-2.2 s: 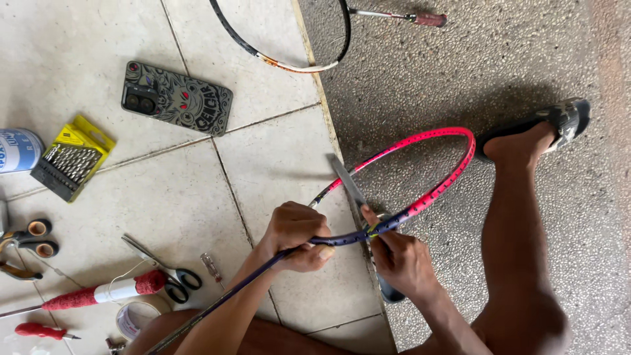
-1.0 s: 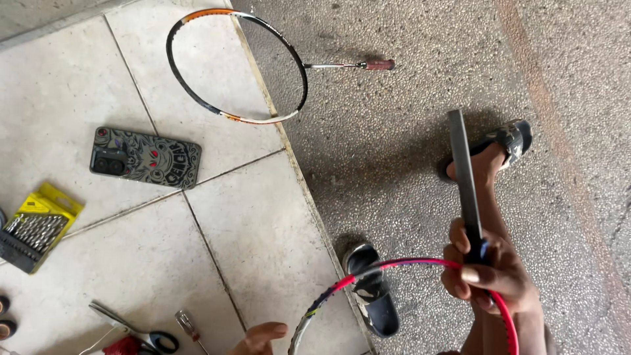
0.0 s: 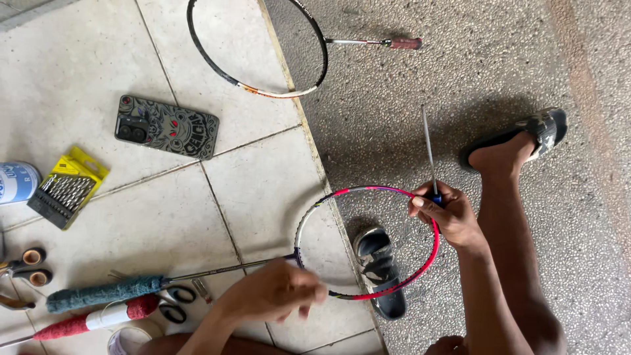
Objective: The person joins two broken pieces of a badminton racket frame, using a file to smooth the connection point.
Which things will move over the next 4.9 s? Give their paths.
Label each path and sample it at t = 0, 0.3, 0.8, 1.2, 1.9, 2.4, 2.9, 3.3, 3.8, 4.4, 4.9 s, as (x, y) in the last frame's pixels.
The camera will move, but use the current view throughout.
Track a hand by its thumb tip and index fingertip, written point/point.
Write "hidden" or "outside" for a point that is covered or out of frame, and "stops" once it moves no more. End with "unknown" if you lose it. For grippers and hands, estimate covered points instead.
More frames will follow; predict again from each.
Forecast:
pink and purple badminton racket with blue grip: (297, 256) (289, 256) (290, 256) (290, 255) (291, 257) (289, 256) (285, 261) (282, 267) (290, 275) stops
flat metal file: (432, 166) (445, 162) (357, 206) (356, 202) (356, 206) (358, 189) (355, 182) (456, 182) (461, 196) stops
left hand: (326, 284)/(314, 306) (339, 205)/(346, 189) (328, 202)/(341, 190) (328, 203)/(341, 189) (328, 202)/(341, 190) (326, 202)/(341, 189) (323, 203)/(338, 189) (338, 217)/(340, 204) (360, 245)/(368, 229) (357, 238)/(366, 235) (357, 247)/(368, 232)
right hand: (415, 201)/(416, 198) (436, 192)/(431, 196) (367, 249)/(366, 218) (365, 243)/(365, 212) (366, 247)/(365, 214) (366, 231)/(366, 198) (368, 229)/(363, 193) (421, 228)/(438, 203) (430, 238)/(424, 236) stops

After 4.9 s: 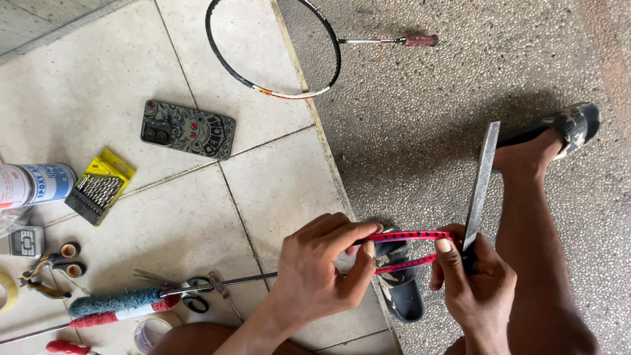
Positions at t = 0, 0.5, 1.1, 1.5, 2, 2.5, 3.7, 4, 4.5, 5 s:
pink and purple badminton racket with blue grip: (300, 270) (299, 273) (296, 271) (297, 256) (297, 251) (296, 251) (302, 252) (305, 258) stops
flat metal file: (478, 195) (482, 200) (477, 193) (442, 173) (367, 197) (391, 177) (423, 175) (415, 177) stops
left hand: (368, 245)/(379, 229) (365, 257)/(384, 244) (368, 247)/(379, 222) (338, 196)/(345, 183) (334, 191)/(342, 183) (335, 190)/(341, 185) (356, 188)/(364, 187) (370, 188)/(372, 192) (373, 194)/(370, 195) (374, 190)/(369, 196)
right hand: (441, 239)/(436, 237) (441, 246)/(436, 242) (442, 238)/(437, 235) (425, 201)/(441, 188) (375, 241)/(376, 211) (390, 223)/(396, 190) (409, 202)/(417, 193) (403, 202)/(406, 196) (400, 201)/(400, 198) (399, 201)/(399, 196)

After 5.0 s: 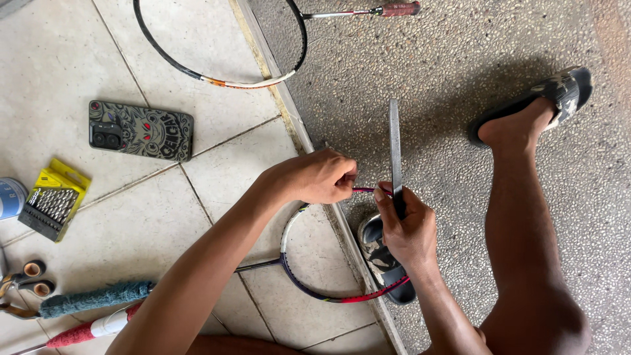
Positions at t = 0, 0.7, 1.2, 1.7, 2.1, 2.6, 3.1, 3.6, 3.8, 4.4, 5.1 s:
pink and purple badminton racket with blue grip: (283, 259) (284, 259) (270, 274) (259, 277) (256, 281) (247, 280) (235, 275) (223, 277) (226, 275) stops
flat metal file: (396, 163) (397, 161) (433, 170) (369, 249) (359, 205) (336, 223) (353, 264) (362, 262) (344, 256) (357, 285) (353, 261)
left hand: (351, 182)/(346, 188) (344, 158)/(347, 162) (320, 215)/(325, 209) (320, 225)/(303, 243) (316, 240)/(312, 244) (304, 239)/(293, 253) (300, 247)/(296, 250) (296, 260)/(289, 268) (300, 261)/(291, 268) (305, 268)/(295, 275) (307, 270)/(294, 277)
right hand: (378, 192)/(379, 186) (379, 191)/(380, 185) (392, 209)/(399, 197) (386, 295)/(382, 263) (374, 269)/(369, 231) (359, 279)/(346, 249) (375, 318)/(368, 292) (377, 328)/(378, 298) (365, 310)/(354, 278) (383, 341)/(376, 313) (375, 319)/(365, 287)

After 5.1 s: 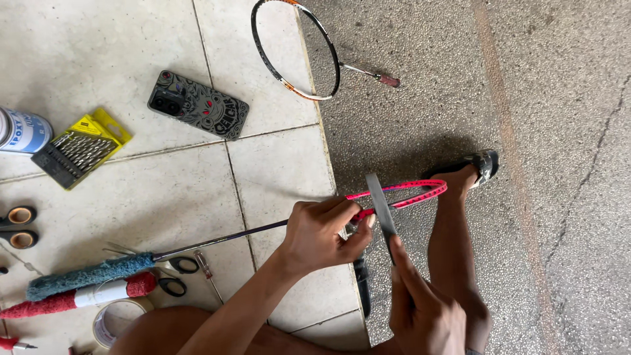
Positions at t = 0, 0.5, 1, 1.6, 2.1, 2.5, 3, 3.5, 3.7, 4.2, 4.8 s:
pink and purple badminton racket with blue grip: (299, 219) (300, 218) (301, 216) (301, 218) (303, 218) (296, 208) stops
flat metal file: (386, 225) (428, 237) (376, 180) (382, 190) (392, 228) (422, 221) (387, 190) (387, 204) (420, 217) (389, 198) (393, 207)
left hand: (369, 217)/(351, 227) (371, 218)/(352, 227) (365, 209)/(351, 219) (370, 215)/(352, 227) (373, 222)/(351, 234) (369, 223)/(355, 231) (373, 230)/(356, 243) (372, 233)/(354, 242) (372, 230)/(357, 240) (372, 232)/(357, 242) (371, 236)/(355, 245)
right hand: (397, 269)/(397, 241) (435, 287)/(436, 259) (390, 228)/(387, 193) (392, 240)/(391, 205) (403, 274)/(401, 242) (427, 278)/(430, 246) (399, 247)/(402, 213) (393, 251)/(394, 222) (419, 269)/(425, 238) (402, 253)/(403, 222) (407, 257)/(406, 224)

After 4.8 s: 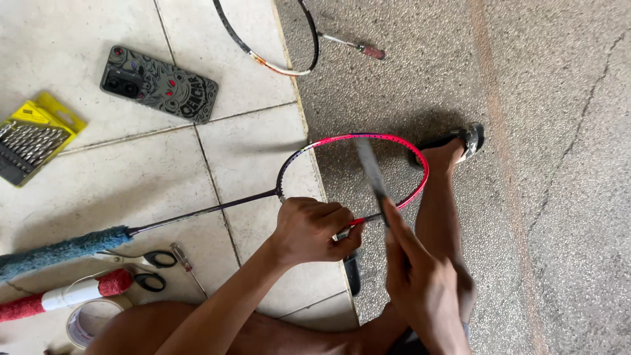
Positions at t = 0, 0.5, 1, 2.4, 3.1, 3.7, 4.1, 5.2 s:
pink and purple badminton racket with blue grip: (279, 191) (280, 189) (277, 187) (280, 186) (281, 184) (281, 184) (280, 185) (267, 172)
flat metal file: (378, 187) (369, 187) (384, 242) (390, 249) (408, 221) (362, 198) (375, 256) (350, 214)
left hand: (355, 219)/(339, 229) (356, 221)/(340, 229) (357, 214)/(342, 218) (355, 213)/(341, 221) (352, 215)/(336, 222) (348, 222)/(335, 228) (350, 222)/(332, 231) (336, 203)/(323, 208)
right hand: (393, 238)/(391, 205) (380, 237)/(381, 207) (392, 282)/(394, 262) (403, 293)/(403, 267) (411, 265)/(411, 245) (377, 250)/(377, 217) (391, 290)/(381, 277) (360, 249)/(360, 223)

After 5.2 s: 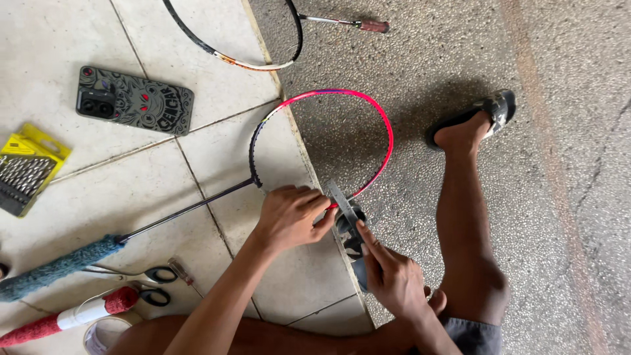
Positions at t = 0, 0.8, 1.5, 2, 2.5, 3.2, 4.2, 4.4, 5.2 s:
flat metal file: (351, 215) (342, 192) (342, 188) (342, 203) (340, 191) (343, 191) (343, 192) (342, 196) (345, 199)
left hand: (333, 205)/(320, 212) (332, 196)/(319, 201) stops
right hand: (365, 252)/(362, 224) (360, 225)/(354, 202) (360, 225)/(354, 198) (358, 234)/(351, 209) (357, 226)/(349, 199) (364, 228)/(354, 196) (360, 223)/(349, 201) (362, 222)/(351, 202) (363, 225)/(354, 205)

